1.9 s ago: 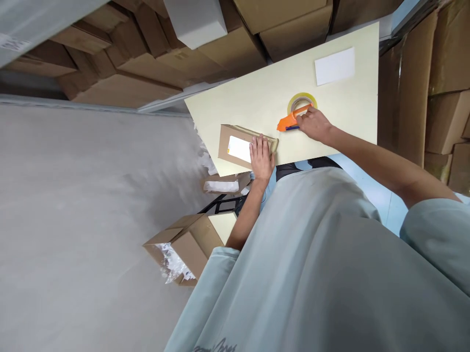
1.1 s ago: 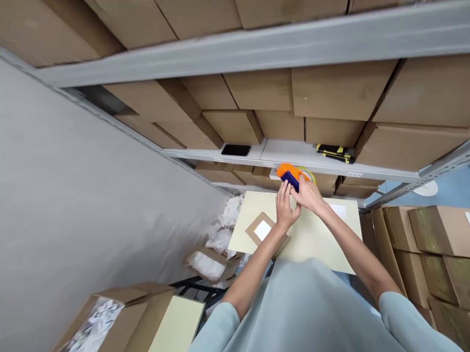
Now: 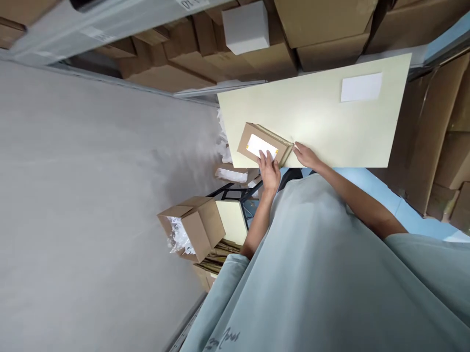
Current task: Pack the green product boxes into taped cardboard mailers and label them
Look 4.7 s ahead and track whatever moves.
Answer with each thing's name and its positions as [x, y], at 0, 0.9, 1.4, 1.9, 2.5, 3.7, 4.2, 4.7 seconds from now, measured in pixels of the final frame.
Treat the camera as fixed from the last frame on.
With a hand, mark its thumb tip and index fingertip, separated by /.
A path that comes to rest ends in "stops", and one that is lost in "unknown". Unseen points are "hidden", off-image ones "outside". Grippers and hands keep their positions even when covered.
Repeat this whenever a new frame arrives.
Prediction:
taped cardboard mailer: [264, 147] [258, 148] [265, 141] [272, 141] [275, 126] stops
white adhesive label: [361, 87] [361, 87] [361, 87] [361, 87] [361, 87] [361, 87] [361, 83] [370, 81]
left hand: [277, 159]/[269, 150] [244, 114]/[247, 125] [252, 138]/[256, 138] [264, 134]/[265, 144] [257, 143]/[260, 128] [344, 98]/[338, 98] unknown
right hand: [290, 144]/[291, 144] [287, 138]/[279, 144] [296, 137]/[300, 135] unknown

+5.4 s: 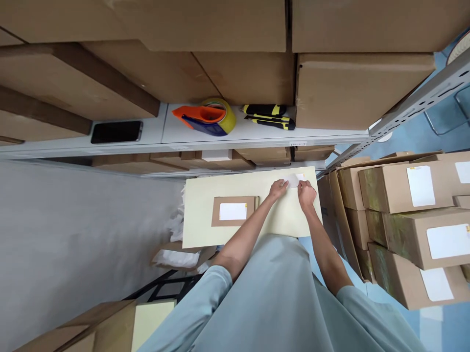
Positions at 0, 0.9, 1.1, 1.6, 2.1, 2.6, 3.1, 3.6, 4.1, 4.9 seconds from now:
white adhesive label: [292, 181] [278, 183] [278, 183] [279, 186] [242, 209] [197, 239] [149, 262] [136, 267] [111, 271] [159, 245]
left hand: [290, 180]/[286, 183] [269, 181]/[269, 186] [269, 182]/[271, 188] [270, 185]/[271, 194] [226, 209]/[232, 210] [182, 236]/[201, 233] [135, 259]/[151, 253] [116, 266]/[133, 260] [130, 266]/[144, 262] [150, 237]/[155, 237]
right hand: [300, 184]/[298, 184] [289, 187]/[284, 175] [289, 188]/[285, 175] [288, 188]/[285, 175] [283, 187]/[287, 179] [209, 236]/[228, 236] [171, 256]/[200, 254] [165, 255]/[192, 252] [118, 273]/[139, 267] [178, 247]/[183, 246]

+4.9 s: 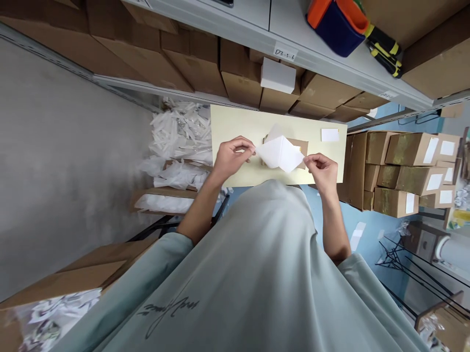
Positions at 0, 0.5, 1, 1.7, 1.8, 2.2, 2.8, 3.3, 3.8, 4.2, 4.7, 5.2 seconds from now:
white adhesive label: [289, 155] [326, 157] [317, 156] [287, 153] [288, 154] [299, 167] [311, 161] [317, 153] [316, 161] [306, 168] [295, 171] [294, 167]
right hand: [305, 160]/[303, 161] [333, 161]/[333, 161] [326, 163]/[324, 165] [286, 176]/[283, 178] [295, 170]/[292, 173] [315, 160]/[311, 163] [313, 161]/[308, 164] [325, 160]/[324, 163] [329, 164]/[324, 169] [318, 169]/[314, 170] [309, 173]/[307, 172] [307, 165]/[305, 167]

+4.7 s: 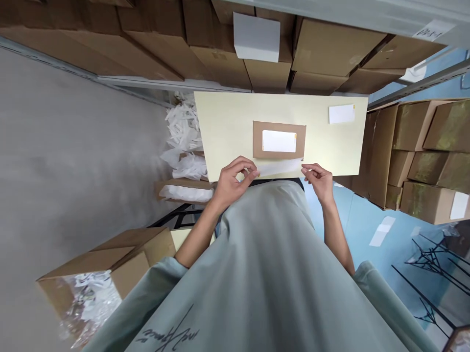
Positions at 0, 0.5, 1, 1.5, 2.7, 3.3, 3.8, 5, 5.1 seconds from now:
white adhesive label: [279, 167] [279, 162] [279, 150] [280, 142] stops
left hand: [259, 171]/[256, 174] [261, 165]/[257, 167] [262, 148]/[259, 151] [263, 142]/[264, 144] [262, 143]/[263, 142] [261, 141]/[263, 142] [261, 141]/[262, 141] [274, 148]/[276, 131] [273, 149]/[274, 131]
right hand: [301, 169]/[301, 167] [297, 158]/[298, 160] [296, 152]/[296, 156] [298, 146]/[296, 148] [297, 146]/[295, 147] [296, 146]/[295, 148] [298, 146]/[298, 146] [290, 147]/[290, 132] [291, 148]/[290, 133]

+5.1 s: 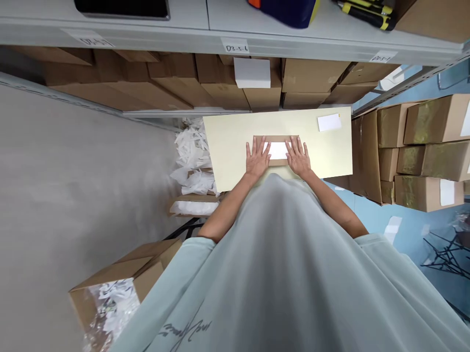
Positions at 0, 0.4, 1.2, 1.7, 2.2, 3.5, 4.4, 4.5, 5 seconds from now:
white adhesive label: [277, 151] [277, 151] [277, 151] [277, 151] [277, 151] [277, 151] [277, 142] [282, 145] [313, 160]
left hand: [271, 156]/[271, 141] [270, 168]/[272, 151] [274, 170]/[280, 150] [278, 172]/[280, 150] [280, 168]/[278, 146] [277, 167]/[277, 146] [267, 165]/[253, 148] [262, 158]/[256, 148] [261, 155]/[252, 147]
right hand: [287, 154]/[285, 141] [289, 161]/[288, 148] [276, 165]/[278, 148] [278, 169]/[279, 152] [282, 165]/[279, 149] [284, 164]/[280, 147] [292, 162]/[294, 155] [297, 157]/[297, 154] [298, 157]/[303, 151]

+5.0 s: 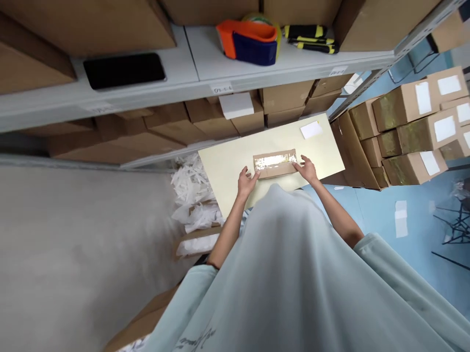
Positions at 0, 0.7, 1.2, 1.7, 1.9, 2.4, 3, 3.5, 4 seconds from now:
taped cardboard mailer: [275, 163] [360, 184] [469, 169] [464, 154] [467, 154] outside hidden hidden hidden
white adhesive label: [307, 162] [368, 173] outside outside outside outside hidden hidden hidden
left hand: [259, 170]/[250, 165] [340, 172]/[331, 180] [451, 180]/[429, 177] [450, 176]/[426, 165] [452, 176]/[427, 164] [447, 183]/[427, 182] outside outside outside
right hand: [293, 164]/[297, 158] [384, 188]/[374, 190] outside outside/[455, 154] outside/[454, 156] outside/[459, 157] outside/[305, 338] outside outside

